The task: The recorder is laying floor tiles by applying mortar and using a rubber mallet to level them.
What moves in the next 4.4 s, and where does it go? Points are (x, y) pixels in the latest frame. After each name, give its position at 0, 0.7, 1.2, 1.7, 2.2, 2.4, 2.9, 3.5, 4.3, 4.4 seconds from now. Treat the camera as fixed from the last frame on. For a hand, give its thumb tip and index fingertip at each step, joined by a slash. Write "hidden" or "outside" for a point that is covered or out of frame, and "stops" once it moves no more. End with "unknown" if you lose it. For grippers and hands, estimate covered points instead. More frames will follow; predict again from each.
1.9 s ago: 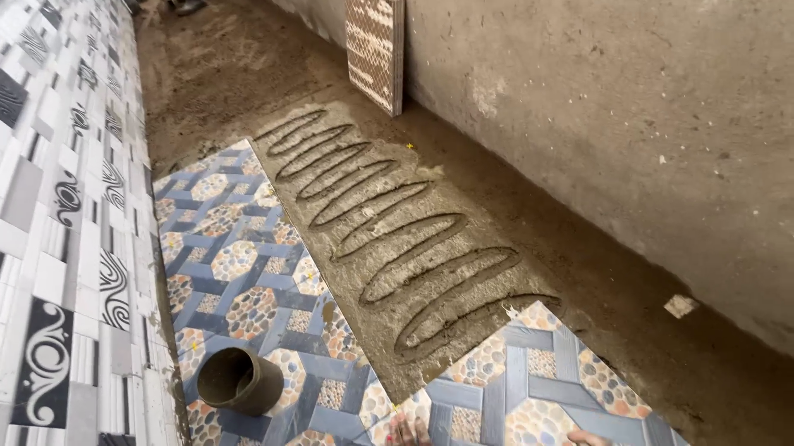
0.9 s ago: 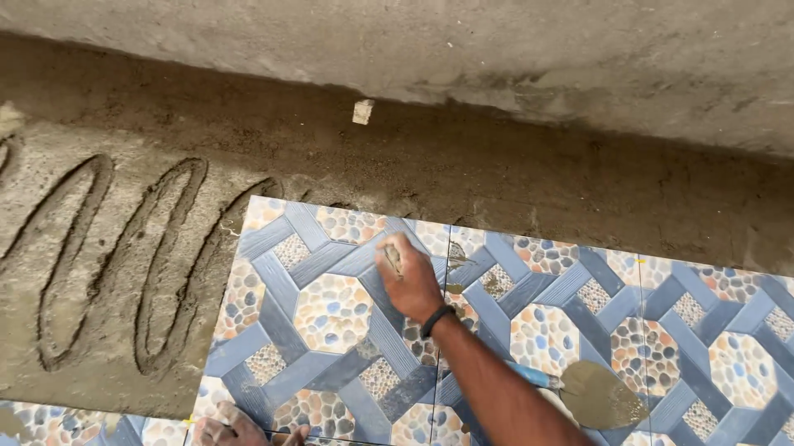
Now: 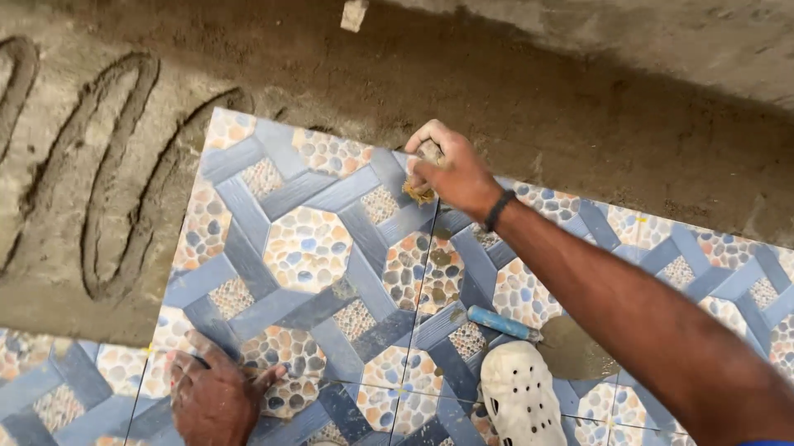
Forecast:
small hammer with yellow-tipped handle: (424, 171) (378, 309) (359, 364) (355, 222) (374, 183) (369, 174) (361, 181) (267, 252) (309, 163) (300, 149)
left hand: (284, 368)/(192, 339) (286, 365)/(203, 334) (289, 362)/(197, 333) (297, 379)/(203, 350) (298, 379)/(210, 355) (302, 384)/(217, 353) (301, 382)/(221, 354) (295, 395)/(203, 378) (300, 384)/(210, 380) (302, 384)/(210, 378)
right hand: (417, 162)/(415, 154) (374, 314)/(365, 304) (353, 371)/(338, 344) (337, 226)/(334, 214) (361, 187)/(364, 178) (350, 183)/(349, 166) (347, 190)/(347, 177) (256, 259)/(250, 257) (294, 138)/(291, 130) (294, 117)/(290, 104)

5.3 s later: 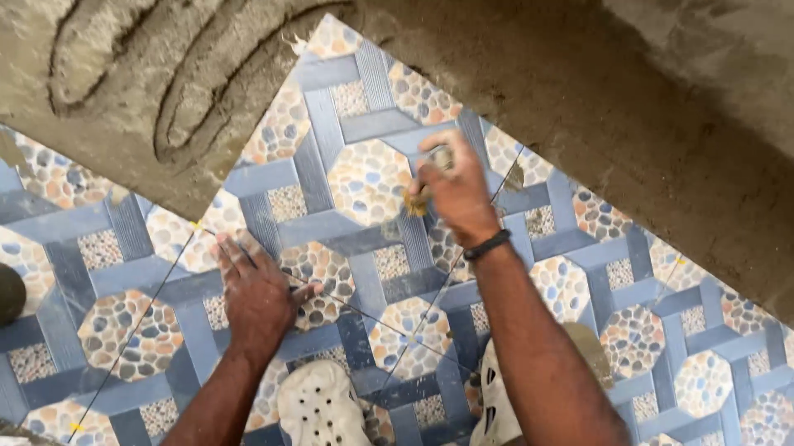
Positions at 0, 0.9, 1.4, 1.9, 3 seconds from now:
small hammer with yellow-tipped handle: (428, 177) (395, 196) (391, 195) (358, 242) (115, 257)
left hand: (324, 288)/(241, 238) (326, 288)/(237, 242) (322, 296)/(255, 256) (321, 315)/(244, 261) (231, 315)/(170, 308)
right hand: (417, 171)/(417, 156) (390, 188)/(389, 177) (380, 188)/(381, 172) (351, 235)/(349, 218) (113, 261)/(98, 248)

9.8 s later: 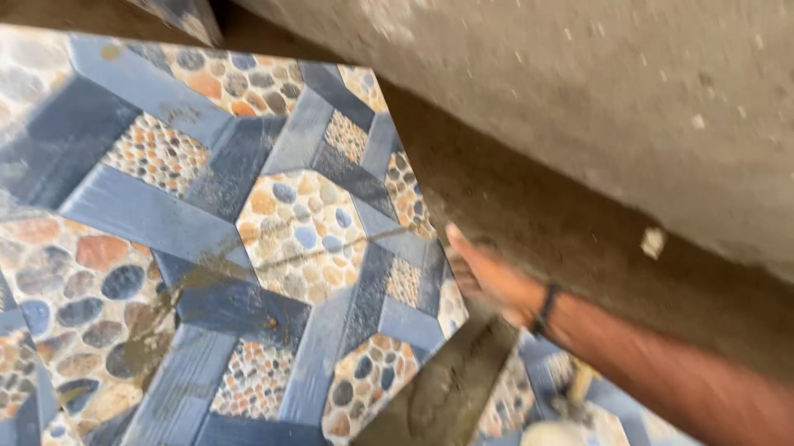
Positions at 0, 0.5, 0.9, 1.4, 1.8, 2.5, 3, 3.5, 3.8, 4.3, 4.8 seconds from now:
blue pebble-pattern floor tile: (133, 219) (217, 269) (273, 301) (361, 424) (373, 417) (381, 379) (384, 376) (387, 375) (387, 373) (389, 371) (371, 377)
right hand: (456, 230)/(446, 251) (446, 144)/(440, 156) (492, 358)/(488, 371) (481, 298)/(475, 312) (449, 286)/(457, 306) (422, 260)/(448, 279) (416, 260)/(437, 278) (415, 261)/(435, 279) (416, 259)/(437, 276) (418, 268)/(454, 271) (394, 293)/(431, 290)

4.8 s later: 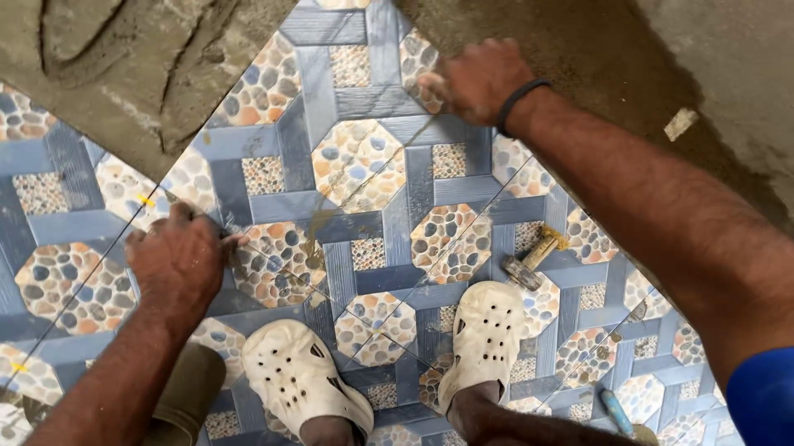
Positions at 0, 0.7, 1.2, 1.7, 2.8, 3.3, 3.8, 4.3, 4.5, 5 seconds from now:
small hammer with yellow-tipped handle: (535, 256) (532, 270) (486, 276) (245, 200) (213, 160) (188, 174) (188, 168) (202, 167) (199, 164) (199, 172)
blue pebble-pattern floor tile: (359, 165) (352, 182) stops
yellow tile spacer: (146, 201) (146, 201) (146, 201) (146, 201) hidden hidden (75, 208) (132, 205) (135, 199) (152, 191)
left hand: (246, 249)/(206, 246) (238, 257)/(193, 256) (239, 275)/(192, 258) (230, 275)/(204, 263) (113, 221)/(110, 200) (109, 225)/(94, 228) (77, 215)/(93, 236) (125, 204)/(117, 218) (132, 203)/(118, 223) (147, 199)/(131, 215)
right hand: (423, 81)/(465, 99) (526, 297)/(508, 258) (513, 252)/(485, 233) (326, 102)/(312, 87) (299, 83)/(283, 73) (289, 98)/(282, 84) (292, 99)/(283, 85) (299, 96)/(289, 85) (299, 94)/(287, 84) (298, 106)/(289, 87)

